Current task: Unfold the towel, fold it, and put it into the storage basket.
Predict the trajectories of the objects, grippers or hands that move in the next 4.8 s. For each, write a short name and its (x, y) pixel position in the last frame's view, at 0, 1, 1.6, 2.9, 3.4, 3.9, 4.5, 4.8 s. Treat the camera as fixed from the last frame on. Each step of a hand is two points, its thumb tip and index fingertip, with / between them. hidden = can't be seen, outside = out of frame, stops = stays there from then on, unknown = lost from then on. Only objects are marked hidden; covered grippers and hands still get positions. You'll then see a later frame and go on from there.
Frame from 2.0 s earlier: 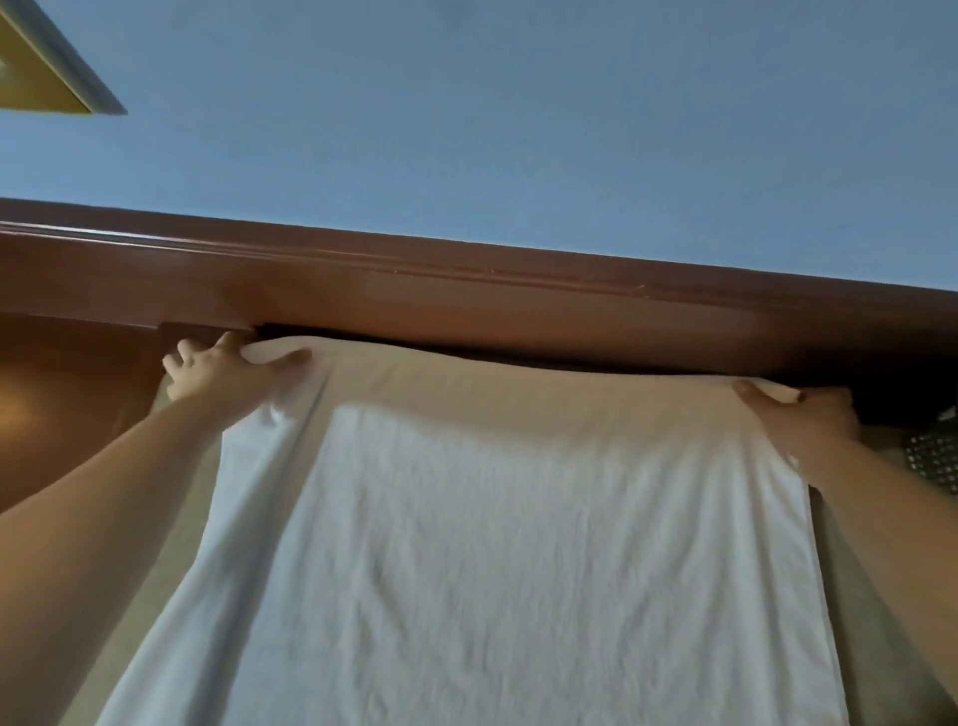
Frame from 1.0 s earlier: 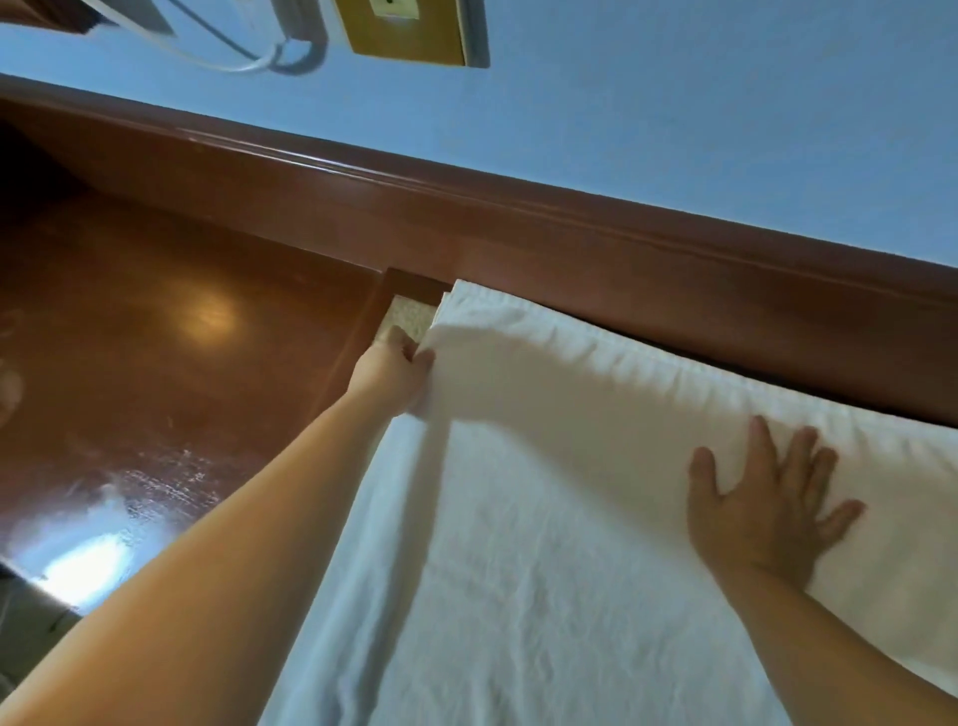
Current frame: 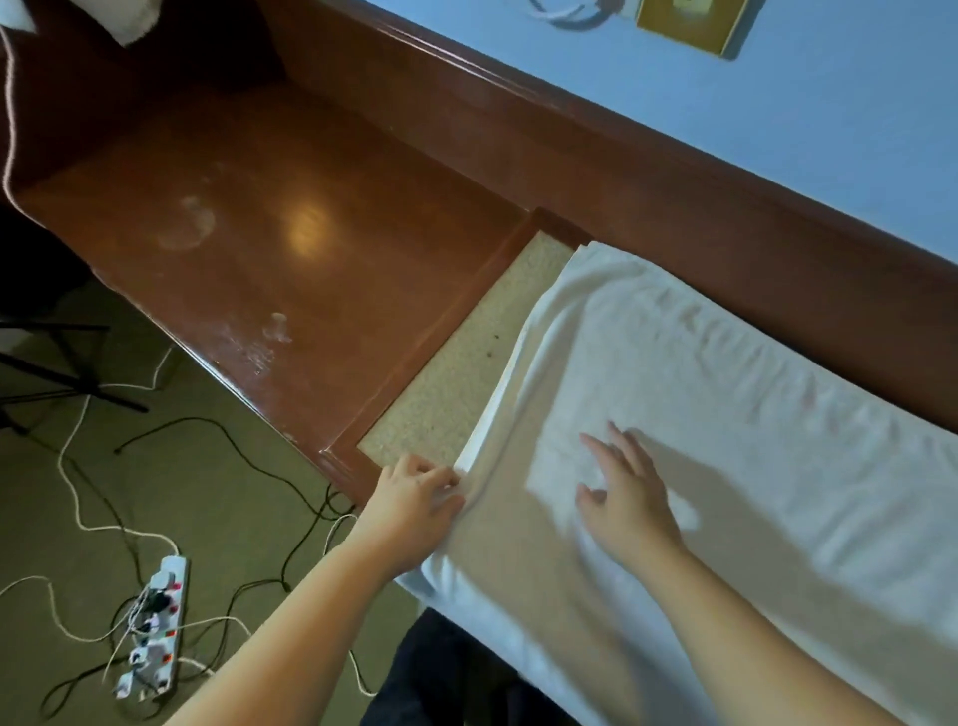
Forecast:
white hotel towel: (733, 516) (674, 511) (648, 517) (602, 555) (644, 545) (634, 508) (628, 474) (626, 467)
left hand: (459, 494)/(460, 483) (449, 473)/(436, 483) (393, 499)/(375, 504) (338, 572)/(323, 579) (298, 561)/(292, 563) (387, 479)/(376, 491) (429, 494)/(414, 472) (429, 497)/(411, 477)
right hand: (584, 491)/(585, 443) (489, 404)/(495, 403) (483, 365)/(492, 358) (516, 399)/(501, 365) (524, 384)/(504, 355) (573, 307)/(568, 276) (575, 259)/(572, 261) (589, 249)/(587, 253)

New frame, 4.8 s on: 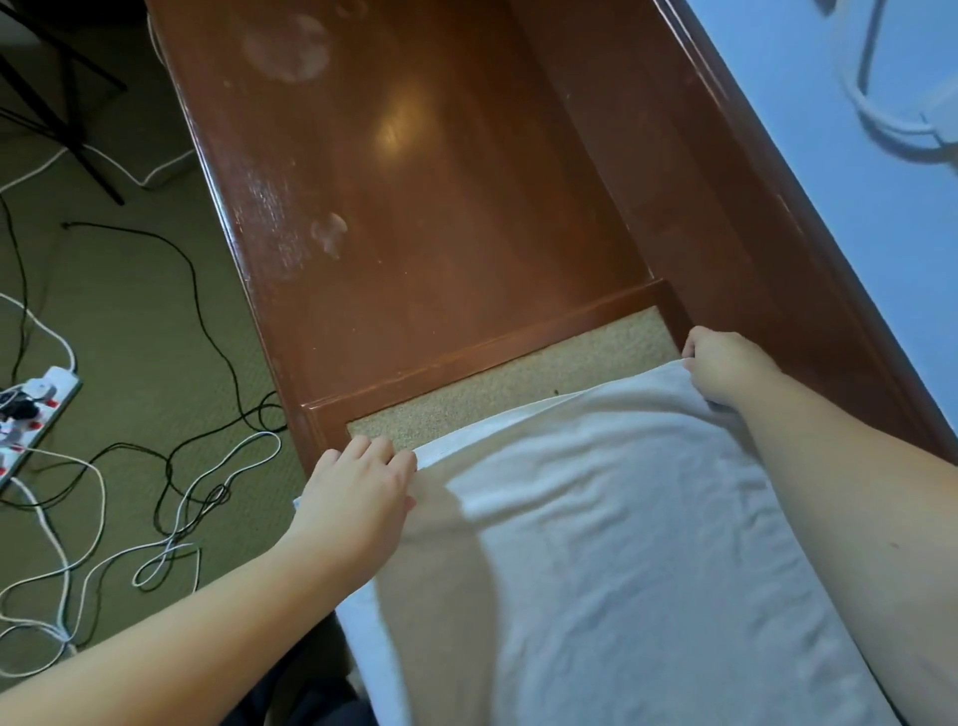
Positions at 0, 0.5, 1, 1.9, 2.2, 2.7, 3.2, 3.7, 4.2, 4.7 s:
white hotel towel: (629, 629) (622, 636) (668, 716) (668, 716) (668, 716) (670, 671) outside outside outside outside
left hand: (394, 521)/(390, 492) (386, 471)/(379, 475) (516, 628)/(532, 576) outside (619, 468)/(618, 444) (651, 390)/(619, 353) (723, 412)/(710, 401) (795, 577)/(838, 532) (761, 610)/(759, 627) (882, 702)/(884, 696)
right hand: (700, 358)/(695, 361) (671, 380)/(681, 355) outside/(740, 710) outside (616, 642)/(630, 638) (478, 430)/(497, 465) (477, 552)/(510, 554) outside outside outside

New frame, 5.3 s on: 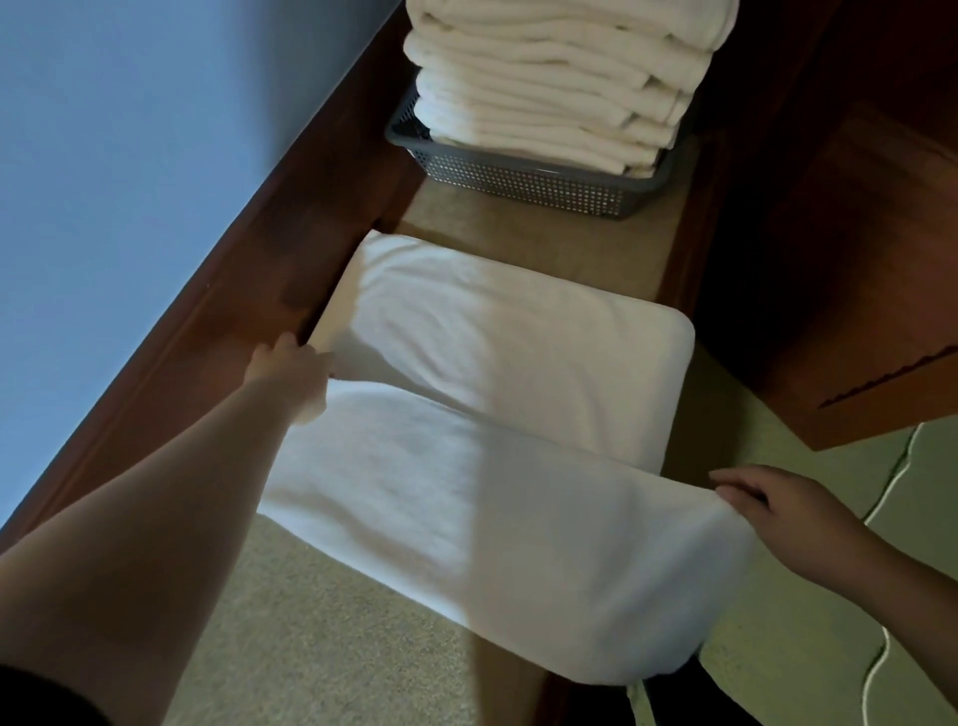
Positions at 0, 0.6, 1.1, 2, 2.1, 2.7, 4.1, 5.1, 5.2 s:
white hotel towel: (486, 442) (492, 446) (488, 444) (463, 435) (460, 437) (485, 411) (466, 489) (450, 503) (457, 496)
left hand: (311, 384)/(327, 371) (323, 351)/(332, 348) (318, 359)/(333, 334) (264, 481)/(267, 505) (279, 478)/(245, 503) (530, 323)/(536, 279) (278, 422)/(274, 389) (241, 462)/(234, 477) (264, 467)/(251, 477)
right hand: (719, 493)/(705, 476) (724, 486)/(726, 499) (727, 484)/(721, 473) (574, 690)/(565, 672) (555, 647)/(555, 635) (629, 349)/(634, 313) (642, 564)/(648, 552) (692, 683)/(691, 688) (708, 694)/(709, 699)

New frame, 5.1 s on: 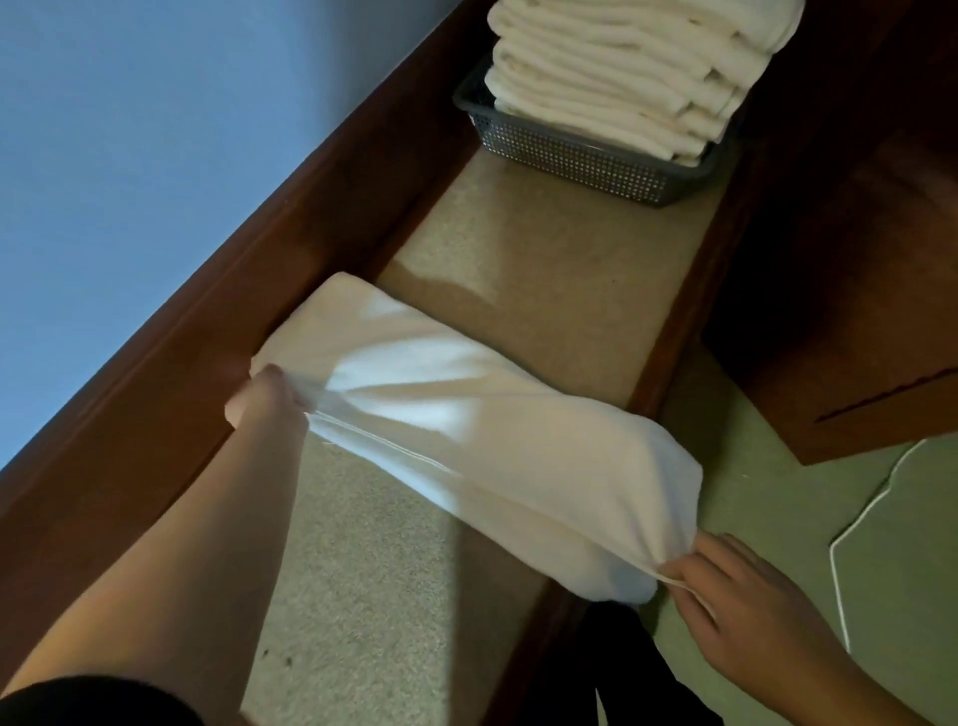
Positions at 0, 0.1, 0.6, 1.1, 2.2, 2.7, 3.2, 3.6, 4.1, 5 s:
white hotel towel: (472, 434) (476, 431) (473, 436) (483, 439) (529, 453) (589, 446) (536, 390) (429, 349) (399, 372) (387, 369)
left hand: (285, 370)/(276, 385) (304, 380)/(289, 389) (384, 431)/(377, 444) (593, 518)/(571, 540) (672, 599)/(645, 613) (697, 625)/(635, 627) (632, 533)/(555, 532) (324, 366)/(313, 390) (285, 370)/(284, 385) (351, 360)/(309, 354)
right hand: (680, 589)/(677, 595) (690, 608)/(691, 611) (664, 632)/(662, 619) (668, 454)/(666, 432) (705, 484)/(692, 459) (763, 434)/(715, 395) (684, 365)/(624, 330) (460, 229)/(445, 220) (363, 271)/(365, 266) (382, 304)/(356, 287)

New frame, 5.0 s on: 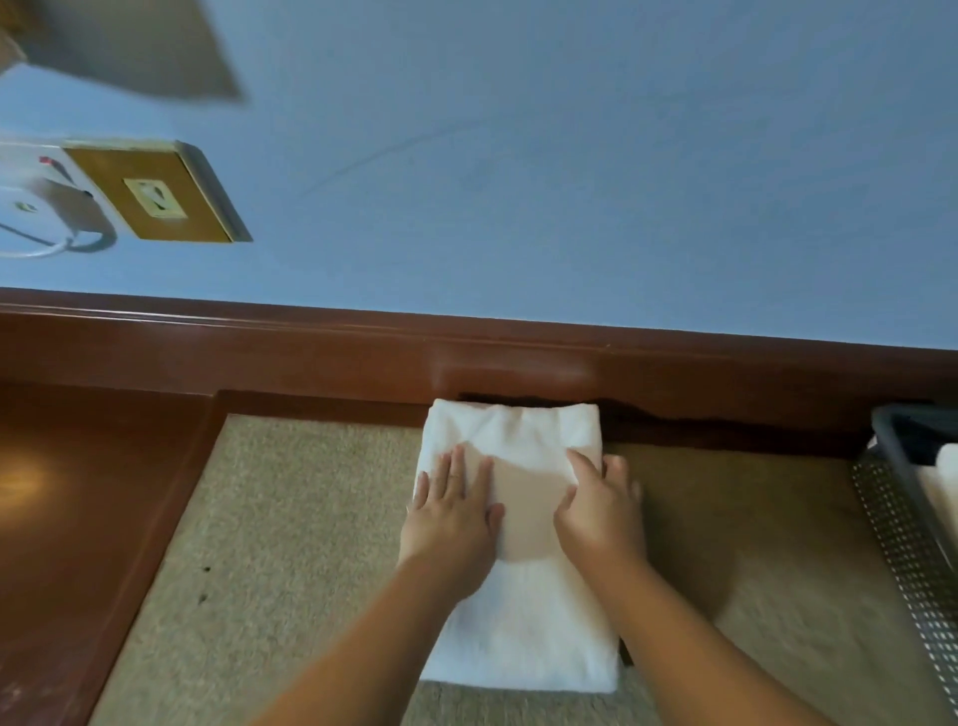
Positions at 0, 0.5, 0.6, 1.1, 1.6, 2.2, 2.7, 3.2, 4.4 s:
white hotel towel: (519, 539) (519, 539) (519, 539) (519, 539) (519, 539) (513, 538) (513, 529) (575, 699) (547, 611)
left hand: (497, 493)/(482, 445) (479, 542)/(455, 489) (480, 525)/(454, 477) (490, 444)/(451, 409) (502, 578)/(480, 519) (471, 677)/(468, 588) (421, 692)/(439, 586) (402, 700)/(449, 623) (494, 530)/(455, 510)
right hand: (575, 484)/(576, 443) (518, 536)/(539, 486) (522, 521)/(540, 474) (527, 450)/(554, 413) (522, 558)/(536, 503) (557, 694)/(556, 607) (603, 718)/(579, 618) outside/(684, 647) (617, 540)/(630, 513)

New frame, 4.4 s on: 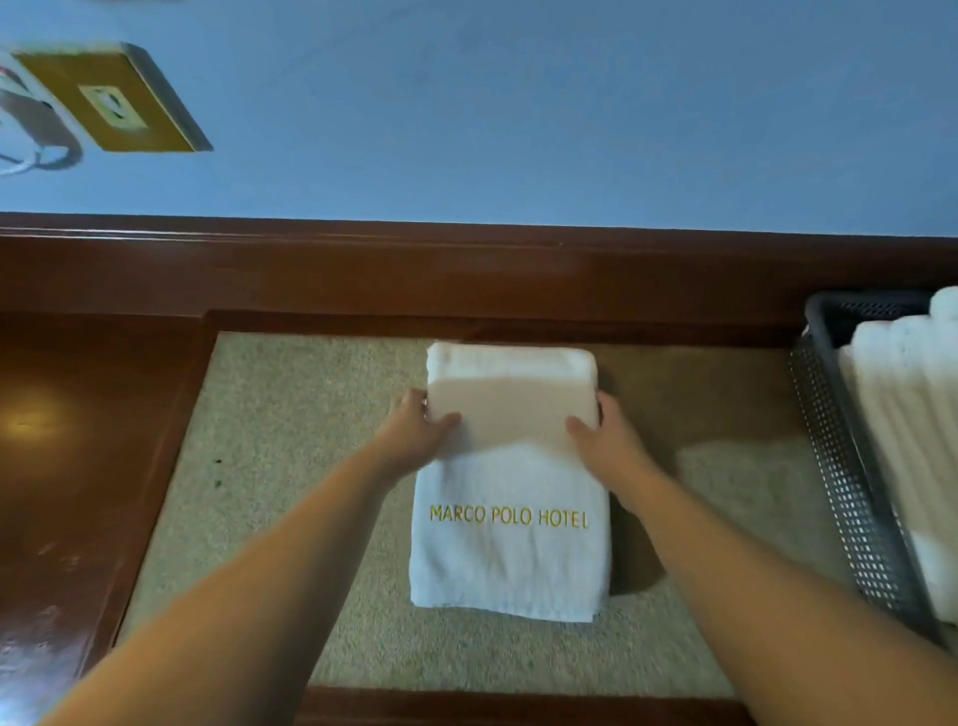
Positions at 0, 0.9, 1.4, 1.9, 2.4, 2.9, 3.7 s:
white hotel towel: (510, 479) (527, 502) outside outside outside outside outside
left hand: (462, 414)/(430, 403) (419, 464)/(437, 493) outside/(875, 435) outside outside outside outside
right hand: (570, 420)/(584, 400) (628, 472)/(605, 501) outside unknown

